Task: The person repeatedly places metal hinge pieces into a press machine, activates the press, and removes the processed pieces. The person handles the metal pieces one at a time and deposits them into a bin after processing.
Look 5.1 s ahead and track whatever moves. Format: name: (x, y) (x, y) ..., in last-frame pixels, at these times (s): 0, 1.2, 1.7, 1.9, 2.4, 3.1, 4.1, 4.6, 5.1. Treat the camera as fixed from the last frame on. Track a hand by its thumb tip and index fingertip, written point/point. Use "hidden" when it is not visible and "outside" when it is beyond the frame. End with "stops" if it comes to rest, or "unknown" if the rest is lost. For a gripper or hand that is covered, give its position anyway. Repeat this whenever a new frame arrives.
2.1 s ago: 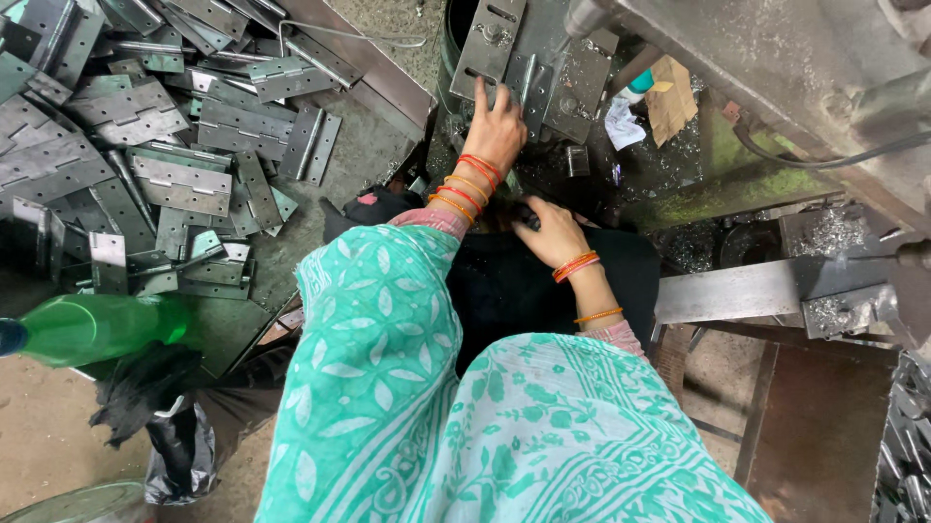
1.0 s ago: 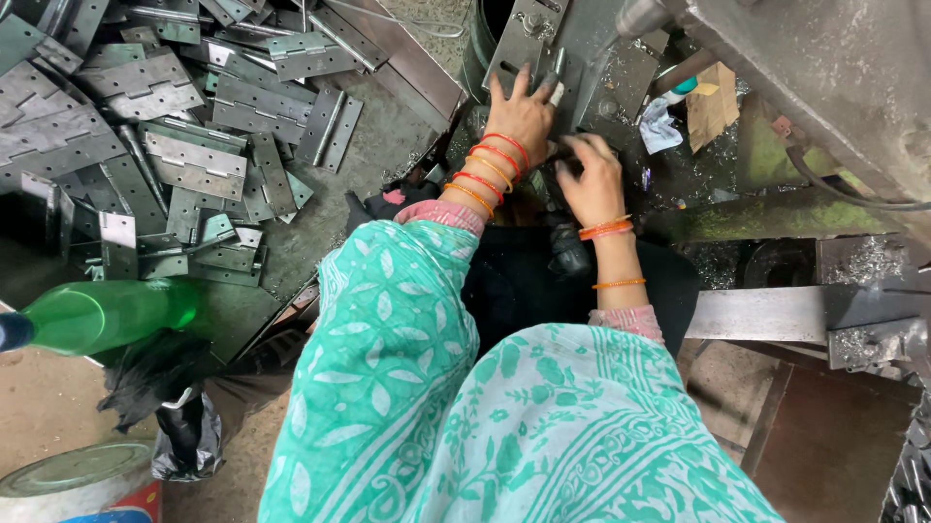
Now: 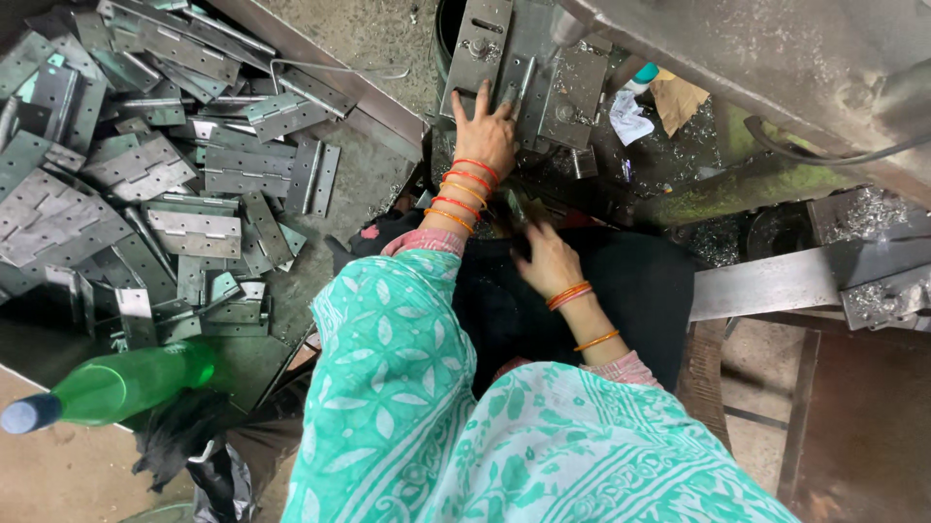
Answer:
steel butt hinge: (524, 87) (533, 50) (534, 49) (539, 34) (534, 31) (534, 31) hidden hidden hidden
steel butt hinge: (313, 179) (313, 179) (313, 179) (313, 179) (313, 179) (317, 165) (335, 207) hidden hidden
press lever with black wrapped grip: (524, 244) (528, 242) (529, 243) (529, 244) (546, 231) (541, 234) (519, 240) (517, 242) (524, 245)
left hand: (511, 145)/(513, 109) (522, 90)/(519, 82) (524, 109)/(516, 89) (530, 92)/(521, 77) (515, 100)/(500, 90) (331, 184)/(303, 153) (349, 229)/(338, 195) unknown
right hand: (515, 257)/(522, 227) (519, 256)/(528, 223) (521, 258)/(527, 228) (521, 257)/(527, 231) (538, 249)/(539, 211) (561, 239)/(528, 200) (512, 251)/(499, 209) (511, 251)/(497, 208) (518, 248)/(505, 206)

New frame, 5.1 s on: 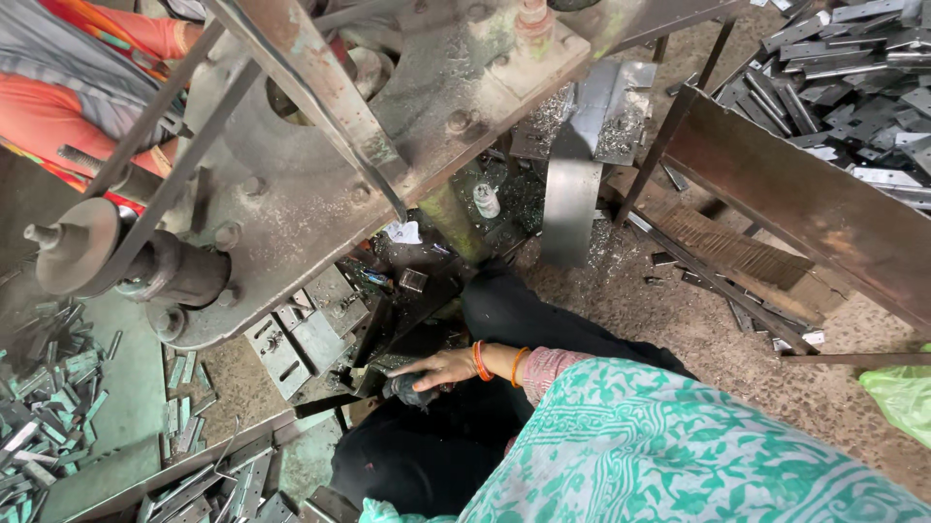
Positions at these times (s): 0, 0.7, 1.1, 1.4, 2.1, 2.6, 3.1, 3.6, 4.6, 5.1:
steel butt hinge: hidden (272, 440) (323, 362) (329, 342) (318, 321) (317, 320) (312, 313) (309, 322) stops
press lever with black wrapped grip: (412, 388) (413, 383) (422, 377) (422, 375) (421, 374) (461, 387) (449, 381) (423, 389) (431, 388) (432, 386)
right hand: (414, 391)/(388, 376) (424, 389)/(397, 372) (433, 382)/(406, 365) (436, 380)/(408, 362) (429, 389)/(402, 358) (474, 401)/(447, 362) (465, 397)/(442, 356) (434, 408)/(421, 364) (444, 411)/(426, 366) (444, 410)/(425, 364)

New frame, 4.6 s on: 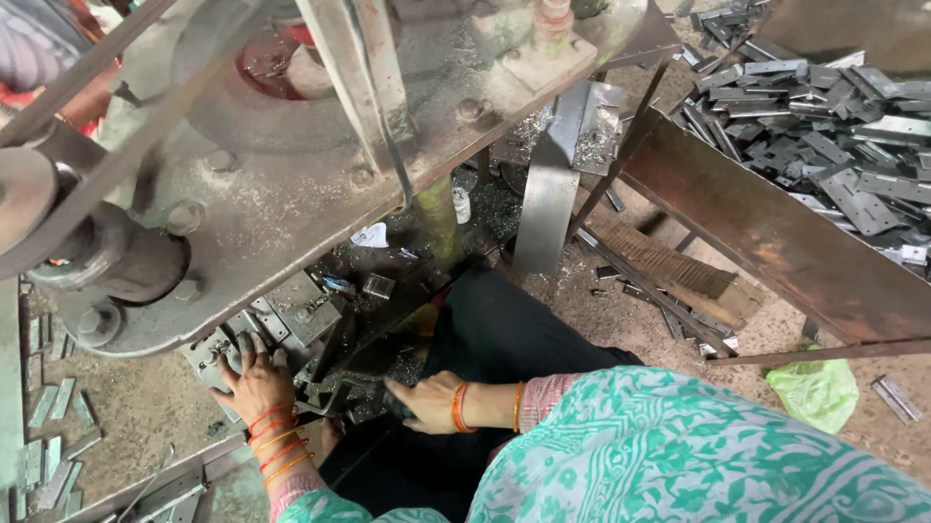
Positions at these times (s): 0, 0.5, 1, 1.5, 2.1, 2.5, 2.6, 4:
steel butt hinge: (258, 328) (258, 329) (258, 324) (265, 311) (260, 309) (256, 299) (255, 298) (270, 351)
press lever with black wrapped grip: (400, 401) (402, 398) (416, 402) (393, 390) (430, 400) (405, 390) (427, 401) (387, 396)
left hand: (280, 348)/(256, 329) (286, 348)/(261, 332) (288, 342)/(259, 325) (299, 336)/(273, 328) (297, 334)/(268, 322) (284, 325)/(264, 320) (280, 326)/(262, 321) (293, 386)/(281, 369)
right hand: (414, 424)/(394, 377) (417, 423)/(394, 374) (440, 422)/(411, 377) (408, 407)/(382, 360) (450, 414)/(420, 369) (430, 407)/(400, 360) (444, 413)/(416, 367) (396, 414)/(378, 374)

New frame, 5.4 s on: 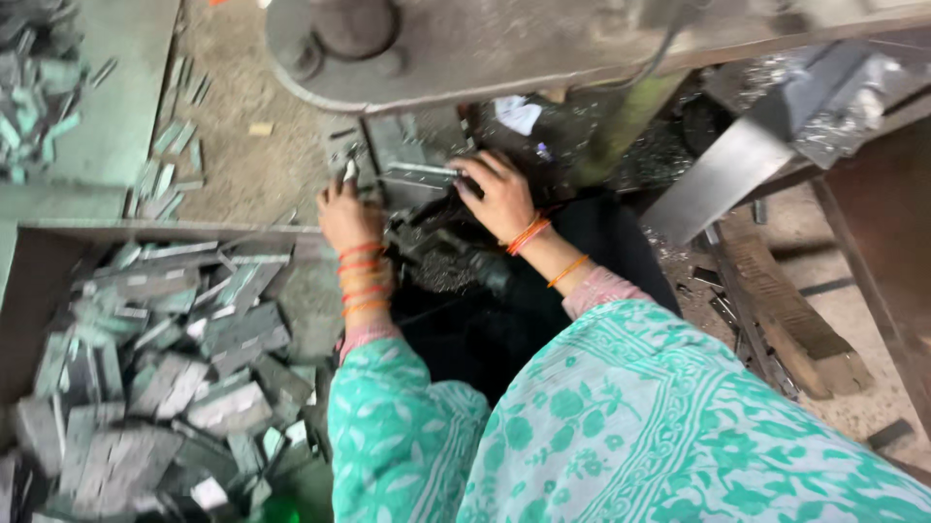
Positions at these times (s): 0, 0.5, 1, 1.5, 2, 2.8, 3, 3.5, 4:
steel butt hinge: (420, 174) (407, 176) (404, 164) (396, 148) (382, 162) (379, 164) (380, 162) (387, 150) (393, 144)
press lever with black wrapped grip: (492, 273) (492, 273) (494, 290) (488, 281) (454, 265) (454, 272) (485, 291) (469, 267) (479, 266)
left hand: (377, 189)/(360, 174) (423, 223)/(404, 180) (414, 208)/(400, 176) (414, 180)/(392, 165) (396, 185)/(382, 180) (391, 186)/(375, 169) (393, 183)/(376, 171) (402, 176)/(386, 168) (405, 175)/(395, 170)
right hand: (462, 188)/(459, 169) (445, 235)/(433, 215) (492, 310)/(475, 278) (482, 299)/(473, 268) (458, 288)/(454, 270) (461, 297)/(456, 278) (480, 312)/(465, 279) (471, 289)/(468, 265) (481, 289)/(473, 260)

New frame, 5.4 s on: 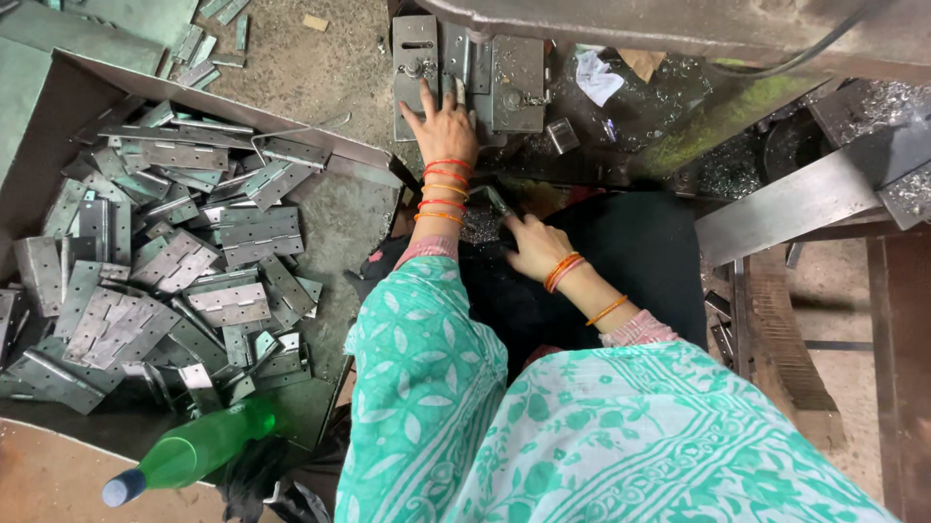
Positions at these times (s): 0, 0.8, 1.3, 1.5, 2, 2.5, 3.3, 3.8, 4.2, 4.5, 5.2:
steel butt hinge: (467, 62) (447, 75) hidden hidden hidden hidden hidden hidden hidden hidden hidden
steel butt hinge: (287, 286) (287, 286) (287, 286) (287, 286) (287, 286) (287, 286) (317, 268) (344, 159) (470, 105) (445, 89) (434, 102)
left hand: (473, 105)/(456, 87) (453, 99)/(441, 70) (317, 195)/(311, 179) (314, 239)/(301, 227) (340, 276)/(321, 256) (342, 284)/(324, 262) (316, 273)/(292, 255) (348, 181)/(323, 158) (467, 166)/(465, 136) (452, 161)/(446, 152) (433, 153)/(428, 133)
right hand: (511, 258)/(509, 224) (486, 263)/(486, 225) (506, 258)/(482, 214) (507, 259)/(481, 214) (508, 263)/(483, 216) (505, 263)/(480, 216) (506, 257)/(483, 212) (522, 253)/(496, 208) (521, 252)/(500, 207) (507, 255)/(493, 210) (501, 252)/(486, 209)

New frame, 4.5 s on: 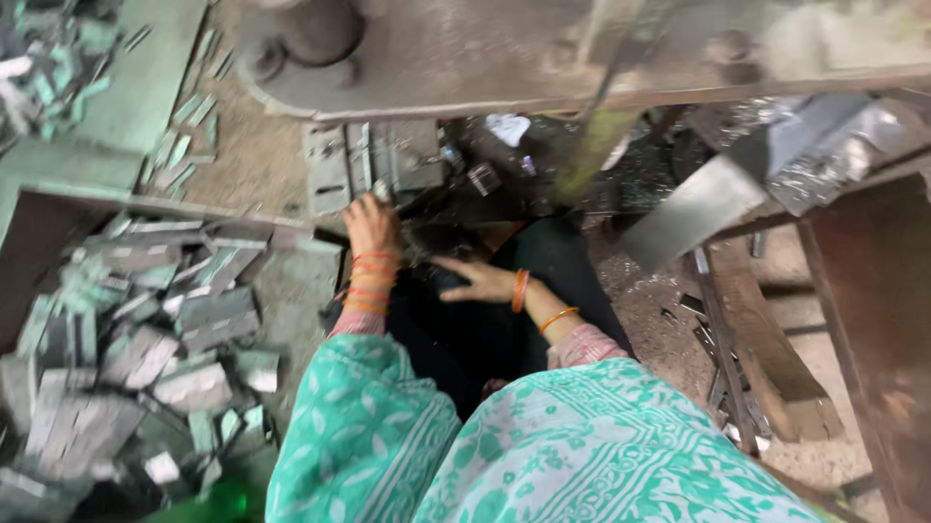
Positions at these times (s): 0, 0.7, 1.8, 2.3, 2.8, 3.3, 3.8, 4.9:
press lever with black wrapped grip: (452, 276) (436, 279) (444, 277) (453, 281) (465, 291) (450, 269) (458, 279) (449, 289)
left hand: (388, 219)/(382, 211) (369, 215)/(362, 198) (385, 206)/(381, 188) (390, 200)/(384, 182) (391, 200)/(384, 176) (384, 180)/(379, 160) (385, 182)/(378, 169) (373, 179)/(370, 163)
right hand: (443, 300)/(428, 258) (433, 298)/(416, 260) (440, 299)/(439, 257) (448, 301)/(441, 266) (460, 311)/(452, 283) (446, 290)/(445, 261) (453, 303)/(445, 271) (441, 313)/(437, 285)

